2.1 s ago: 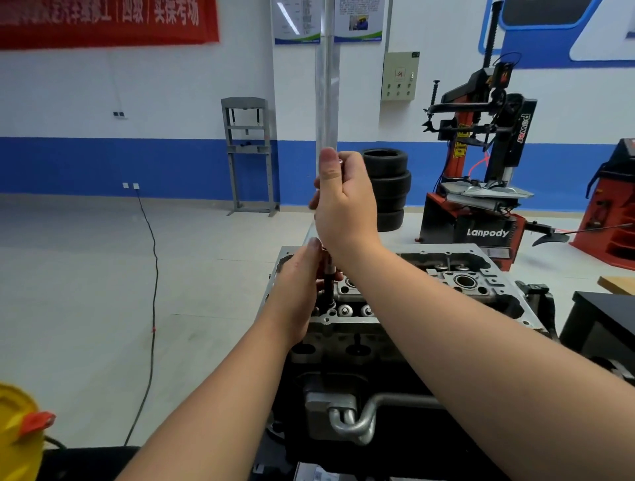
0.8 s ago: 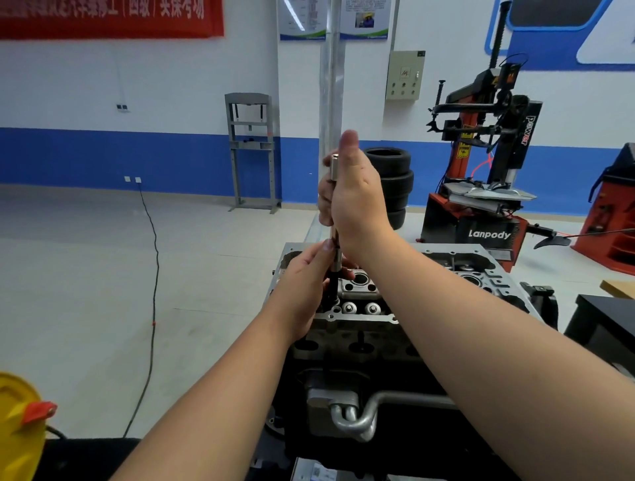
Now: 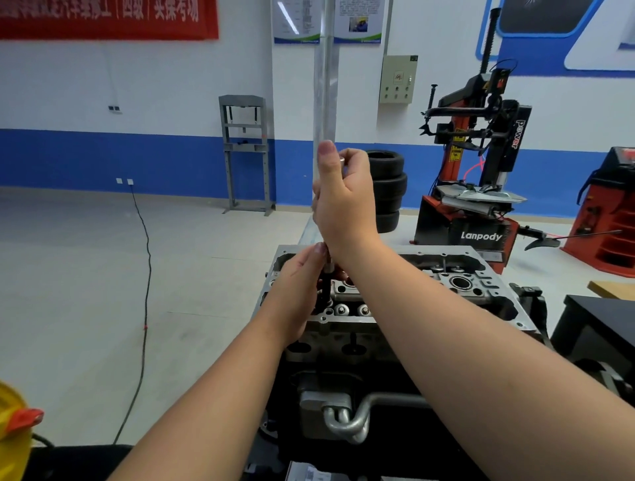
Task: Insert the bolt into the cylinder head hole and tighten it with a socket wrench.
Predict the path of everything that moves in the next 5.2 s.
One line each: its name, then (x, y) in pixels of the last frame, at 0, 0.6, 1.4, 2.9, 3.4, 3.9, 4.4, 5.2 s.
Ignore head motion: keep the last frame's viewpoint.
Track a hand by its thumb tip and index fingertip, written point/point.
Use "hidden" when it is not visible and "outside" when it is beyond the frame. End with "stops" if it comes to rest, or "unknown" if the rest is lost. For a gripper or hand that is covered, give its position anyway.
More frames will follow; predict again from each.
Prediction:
steel socket extension bar with black bit: (328, 253) (329, 257) (323, 239) (321, 239) (314, 242) (324, 240) (323, 238) (325, 234)
left hand: (326, 239)/(343, 264) (331, 241)/(345, 256) (318, 238)/(342, 254) (322, 243)/(340, 251) (321, 242)/(340, 253) (320, 242)/(341, 256) (321, 239)/(341, 252) (335, 245)/(331, 251)
right hand: (323, 140)/(323, 170) (330, 144)/(322, 174) (331, 136)/(310, 178) (296, 153)/(302, 182) (285, 153)/(299, 184) (308, 138)/(310, 178) (317, 136)/(311, 171) (326, 152)/(311, 171)

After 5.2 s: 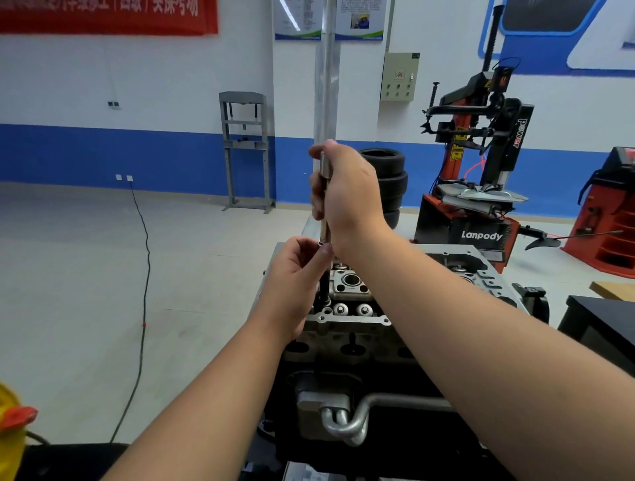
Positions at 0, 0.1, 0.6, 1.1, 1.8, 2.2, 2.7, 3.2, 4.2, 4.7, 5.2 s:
steel socket extension bar with black bit: (324, 231) (326, 233) (323, 245) (324, 262) (326, 245) (327, 263) (327, 254) (325, 259) (321, 235) (313, 227) (316, 209)
left hand: (335, 242)/(330, 249) (329, 240)/(335, 245) (323, 236)/(337, 248) (326, 242)/(343, 258) (332, 237)/(339, 250) (332, 242)/(340, 263) (330, 237)/(344, 252) (327, 236)/(338, 248) (332, 239)/(337, 251) (331, 242)/(328, 252) (348, 207)/(336, 237)
right hand: (326, 146)/(310, 166) (330, 136)/(324, 166) (327, 132)/(309, 165) (304, 131)/(311, 163) (328, 137)/(313, 170) (315, 139)/(318, 160) (318, 135)/(318, 160) (318, 136)/(311, 171) (323, 133)/(308, 170) (308, 142)/(299, 181) (343, 210)/(338, 229)

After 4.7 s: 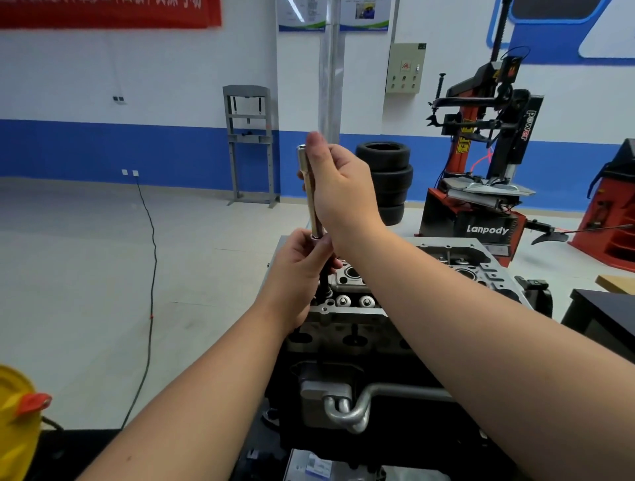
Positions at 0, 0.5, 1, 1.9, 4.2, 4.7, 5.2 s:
steel socket extension bar with black bit: (316, 220) (319, 202) (254, 223) (242, 235) hidden hidden (302, 208)
long dark cylinder head bolt: hidden hidden hidden (335, 279) hidden outside hidden
left hand: (334, 235)/(330, 245) (350, 200)/(338, 229) (273, 214)/(281, 242) (255, 222)/(270, 249) unknown
right hand: (310, 135)/(302, 174) (345, 203)/(341, 222) (317, 287)/(325, 278) (343, 270)/(350, 273) unknown

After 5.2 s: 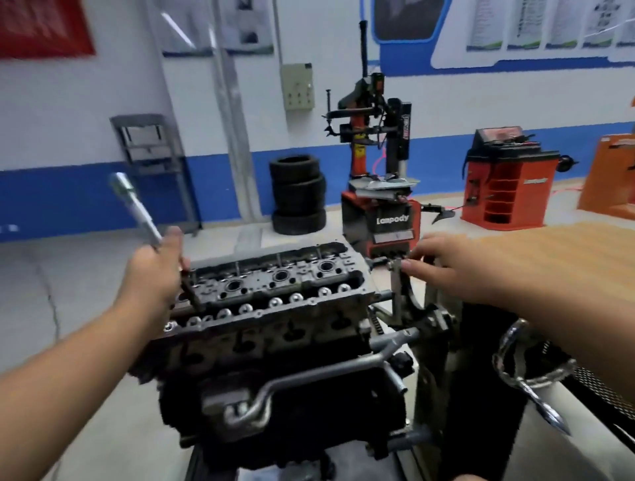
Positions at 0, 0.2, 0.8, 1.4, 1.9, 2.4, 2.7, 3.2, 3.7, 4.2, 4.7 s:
steel socket extension bar with black bit: (156, 239) (195, 204) (257, 184) (289, 203) (293, 204) (293, 215) stops
left hand: (174, 218)/(189, 257) (209, 189)/(220, 224) (269, 184)/(273, 204) (296, 208)/(299, 228) (299, 210)/(300, 232) (302, 228)/(297, 245) (300, 217)/(301, 232) (305, 226)/(299, 237) (302, 221)/(308, 231) (309, 233)/(310, 234) (302, 226)/(301, 228)
right hand: (400, 266)/(408, 274) (264, 186)/(271, 201) (237, 120)/(238, 150) (271, 157)/(271, 172) (277, 157)/(278, 175) (275, 172)/(279, 189) (278, 156)/(282, 174) (277, 162)/(282, 181) (274, 162)/(279, 176) (280, 168)/(279, 179) (274, 167)/(281, 180)

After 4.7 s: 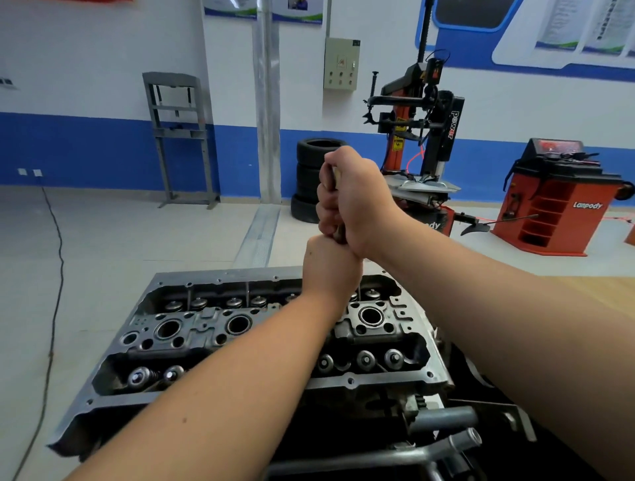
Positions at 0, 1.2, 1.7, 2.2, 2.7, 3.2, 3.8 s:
steel socket extension bar with black bit: (339, 232) hidden hidden (322, 226) (334, 227) (340, 225) (341, 225)
red-handled ratchet wrench: hidden hidden outside outside (503, 245) (442, 156) (441, 141)

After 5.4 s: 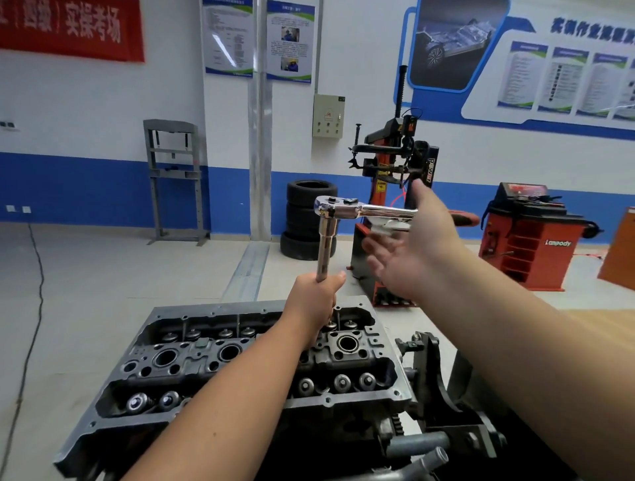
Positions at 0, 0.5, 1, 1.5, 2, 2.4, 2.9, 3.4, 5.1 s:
red-handled ratchet wrench: (397, 213) (380, 199) (342, 198) (342, 202) (365, 200) (379, 215) (415, 178) outside outside
left hand: (340, 273)/(329, 290) (338, 265)/(325, 288) (341, 267)/(331, 295) (335, 265)/(326, 292) (337, 277)/(324, 292) (337, 273)/(326, 290) (333, 277)/(326, 290) (361, 293)/(355, 313) (353, 263)/(337, 297)
right hand: (402, 180)/(372, 214) (346, 196)/(351, 193) (333, 191)/(331, 187) (325, 193)/(327, 206) (333, 219)/(313, 191) (353, 213)/(321, 192) (377, 177)/(349, 145) outside outside

